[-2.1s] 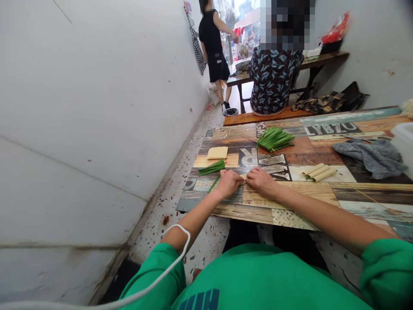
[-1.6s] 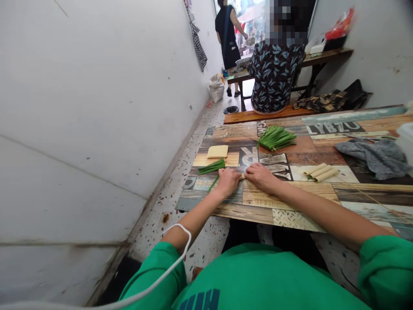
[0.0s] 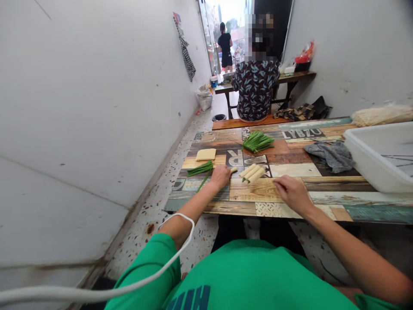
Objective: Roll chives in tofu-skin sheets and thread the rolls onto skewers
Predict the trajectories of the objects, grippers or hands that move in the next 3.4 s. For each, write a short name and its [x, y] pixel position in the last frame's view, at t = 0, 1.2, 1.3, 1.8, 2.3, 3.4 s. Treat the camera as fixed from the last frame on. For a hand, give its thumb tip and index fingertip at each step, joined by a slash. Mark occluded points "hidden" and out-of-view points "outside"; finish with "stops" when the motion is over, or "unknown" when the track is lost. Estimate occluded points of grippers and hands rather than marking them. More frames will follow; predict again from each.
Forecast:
skewer of tofu-skin rolls: [253, 173] [243, 182] [243, 181] [242, 181] [238, 178] [252, 175]
left hand: [232, 171]/[228, 175] [232, 171]/[228, 175] [232, 171]/[228, 175] [232, 171]/[229, 176] [231, 170]/[229, 176] [251, 180]/[248, 171]
right hand: [276, 182]/[273, 184] [262, 189]/[260, 192] [262, 189]/[260, 192] [260, 188]/[258, 192] [254, 183]/[253, 188] [285, 177]/[282, 177]

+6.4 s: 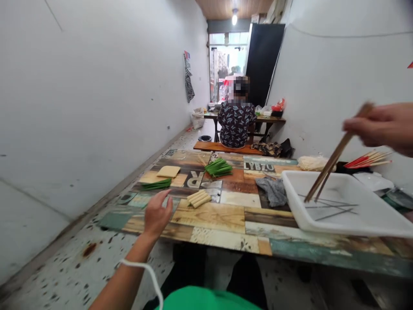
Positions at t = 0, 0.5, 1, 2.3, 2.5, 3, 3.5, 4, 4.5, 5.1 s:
single bamboo skewer: hidden hidden hidden [215, 222] [214, 222] [214, 221] [214, 218] [212, 215] stops
left hand: [171, 198]/[172, 191] [154, 209]/[160, 204] [193, 202]/[194, 195] [198, 206]/[197, 204] stops

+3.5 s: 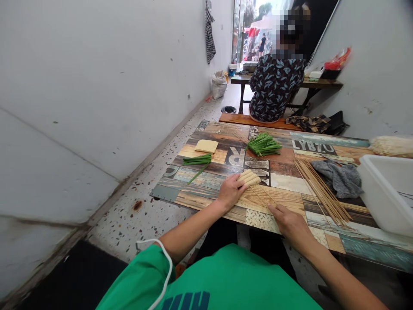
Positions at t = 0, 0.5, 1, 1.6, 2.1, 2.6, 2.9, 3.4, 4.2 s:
skewer of tofu-skin rolls: [249, 179] [249, 179] [249, 179] [249, 179] [249, 179] [250, 179] [248, 179] [288, 163] [282, 165]
single bamboo skewer: [267, 201] [263, 198] [261, 198] [259, 197] [257, 194] [253, 189] hidden hidden hidden
left hand: [248, 185]/[245, 186] [247, 185]/[245, 186] [247, 185]/[246, 187] [247, 185]/[246, 187] [247, 185]/[246, 187] [247, 186]/[246, 187] [234, 175]/[233, 171] [198, 163]/[200, 157] [204, 150]/[205, 149]
right hand: [277, 214]/[267, 208] [276, 210]/[265, 204] [270, 207]/[261, 200] [270, 205]/[260, 200] [265, 202]/[258, 199] [254, 194]/[249, 191] [266, 200]/[268, 201] [299, 183]/[299, 187] [233, 160]/[231, 159]

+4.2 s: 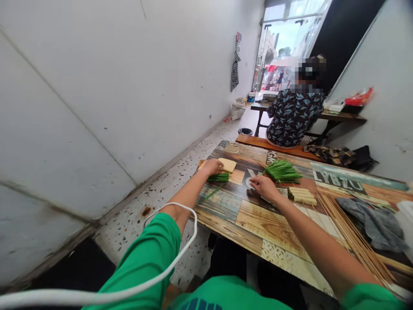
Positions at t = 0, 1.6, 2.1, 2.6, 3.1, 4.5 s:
tofu-skin sheet: [223, 164] [270, 174] [258, 201] [256, 201] [261, 203] [309, 188]
left hand: [223, 168]/[224, 168] [237, 223]/[250, 216] unknown
right hand: [251, 183]/[247, 182] [267, 172]/[270, 176] [263, 211]/[262, 215] [259, 206]/[257, 205] [263, 206]/[260, 208] [311, 187]/[308, 190]

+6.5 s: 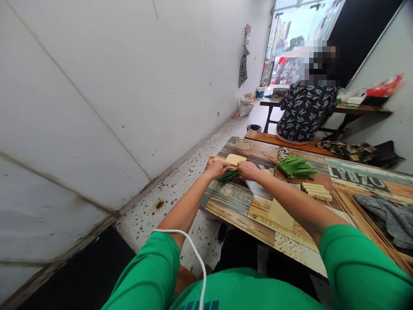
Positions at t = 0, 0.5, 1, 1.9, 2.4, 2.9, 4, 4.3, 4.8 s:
small bunch of chives: [229, 175] [233, 176] [233, 177] [231, 177] [236, 176] [264, 182] [287, 205] [284, 203] [269, 199]
right hand: [239, 171]/[240, 172] [239, 170]/[240, 171] [240, 178]/[242, 176] [237, 173]/[236, 173] [240, 174]/[243, 173] [257, 177]/[260, 182] [294, 207]/[294, 205] [290, 206]/[290, 205] [278, 200]/[277, 198]

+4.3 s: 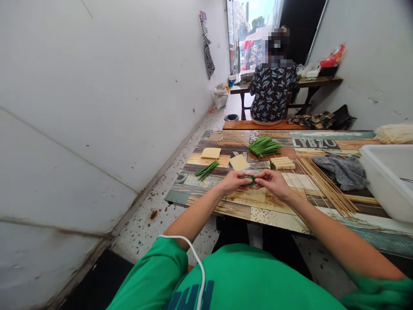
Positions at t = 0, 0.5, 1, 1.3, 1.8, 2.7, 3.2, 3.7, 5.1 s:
small bunch of chives: [252, 180] [239, 179] [250, 177] [253, 182] [256, 185] [256, 194] [256, 194] hidden hidden
left hand: [254, 182]/[255, 177] [235, 171]/[235, 171] [220, 174]/[222, 167] [255, 189]/[254, 176] [254, 187]/[260, 188] [256, 193]/[257, 198] [256, 202]/[253, 197] [257, 194]/[254, 197] [257, 194]/[255, 195]
right hand: [255, 181]/[257, 180] [245, 178]/[247, 176] [255, 178]/[258, 177] [254, 183]/[257, 182] [257, 189]/[255, 185] [259, 195]/[258, 198] [258, 196]/[261, 200] [257, 194]/[259, 199] [256, 194]/[256, 196]

